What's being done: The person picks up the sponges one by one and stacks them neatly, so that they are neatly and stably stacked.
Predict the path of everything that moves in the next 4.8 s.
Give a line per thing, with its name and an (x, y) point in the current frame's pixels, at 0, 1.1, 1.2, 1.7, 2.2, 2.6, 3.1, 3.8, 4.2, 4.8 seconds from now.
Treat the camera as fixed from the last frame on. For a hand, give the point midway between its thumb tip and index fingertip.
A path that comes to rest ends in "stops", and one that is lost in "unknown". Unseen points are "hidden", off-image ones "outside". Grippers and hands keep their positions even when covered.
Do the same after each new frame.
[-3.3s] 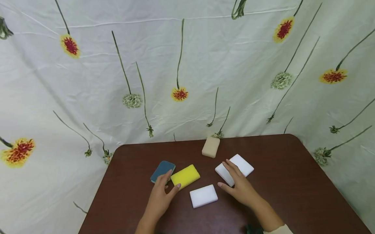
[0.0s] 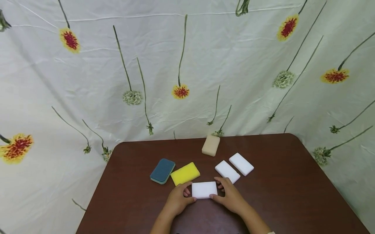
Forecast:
white sponge: (204, 190) (204, 191) (204, 191) (205, 191) (205, 191) (205, 191) (205, 191) (203, 195) (205, 198) (205, 198)
white sponge: (227, 172) (227, 172) (227, 172) (227, 172) (227, 172) (227, 172) (223, 173) (210, 185) (206, 190) (205, 189)
right hand: (204, 186) (225, 175) (226, 175) (226, 177) (226, 179) (227, 178) (224, 178) (213, 186) (209, 188) (207, 188)

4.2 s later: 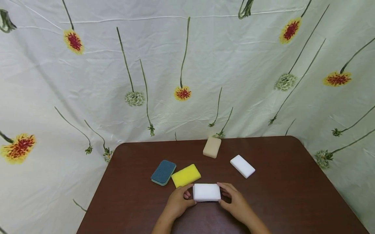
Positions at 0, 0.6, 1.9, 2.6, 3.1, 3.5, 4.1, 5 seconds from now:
left hand: (188, 193) (188, 193) (188, 193) (173, 185) (168, 184) (169, 181) stops

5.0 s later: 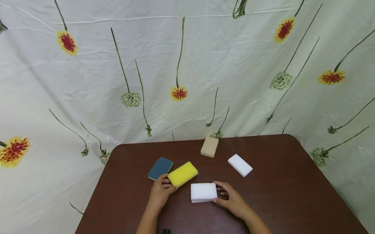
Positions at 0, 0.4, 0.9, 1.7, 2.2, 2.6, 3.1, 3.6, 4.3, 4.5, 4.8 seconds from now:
yellow sponge: (183, 174) (185, 173) (193, 177) (201, 184) (202, 185) stops
left hand: (165, 180) (167, 178) (173, 179) (181, 183) (182, 185) (182, 186) (182, 187) (183, 184) stops
right hand: (205, 190) (205, 188) (203, 186) (202, 186) (202, 187) (202, 186) (205, 182) (204, 182) (204, 182) (204, 182) (209, 178)

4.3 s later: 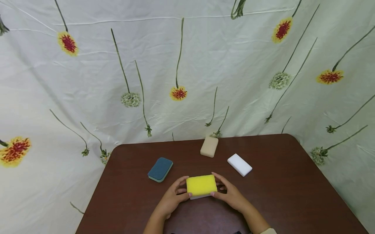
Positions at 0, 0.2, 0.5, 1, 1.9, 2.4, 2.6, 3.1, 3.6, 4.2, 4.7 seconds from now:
white sponge: (240, 164) (240, 164) (240, 164) (240, 164) (240, 164) (239, 164) (239, 164) (239, 164) (239, 165) (234, 165) (224, 168)
right hand: (204, 181) (204, 182) (209, 178) (222, 170) (238, 167) (240, 168) (240, 169) (238, 170) (238, 170) (233, 169) (226, 172)

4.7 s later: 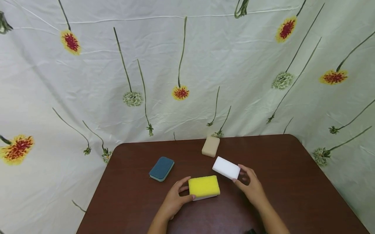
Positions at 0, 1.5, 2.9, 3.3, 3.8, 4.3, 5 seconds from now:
white sponge: (226, 168) (205, 184) stops
left hand: (186, 185) (186, 184) (186, 185) (186, 185) (182, 181) (170, 173) (157, 171)
right hand: (227, 172) (206, 182) stops

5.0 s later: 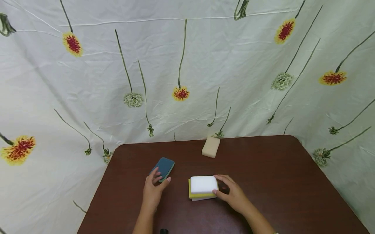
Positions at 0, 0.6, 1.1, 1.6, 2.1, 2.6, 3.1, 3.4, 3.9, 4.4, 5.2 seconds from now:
blue scouring sponge: (163, 168) (163, 169) (163, 169) (162, 169) (162, 168) (163, 169) (163, 169) (164, 169) (165, 167) (169, 167) (183, 170)
left hand: (157, 172) (152, 174) (150, 175) (149, 176) (149, 175) (151, 174) (151, 174) (151, 173) (151, 171) (153, 171) (165, 172)

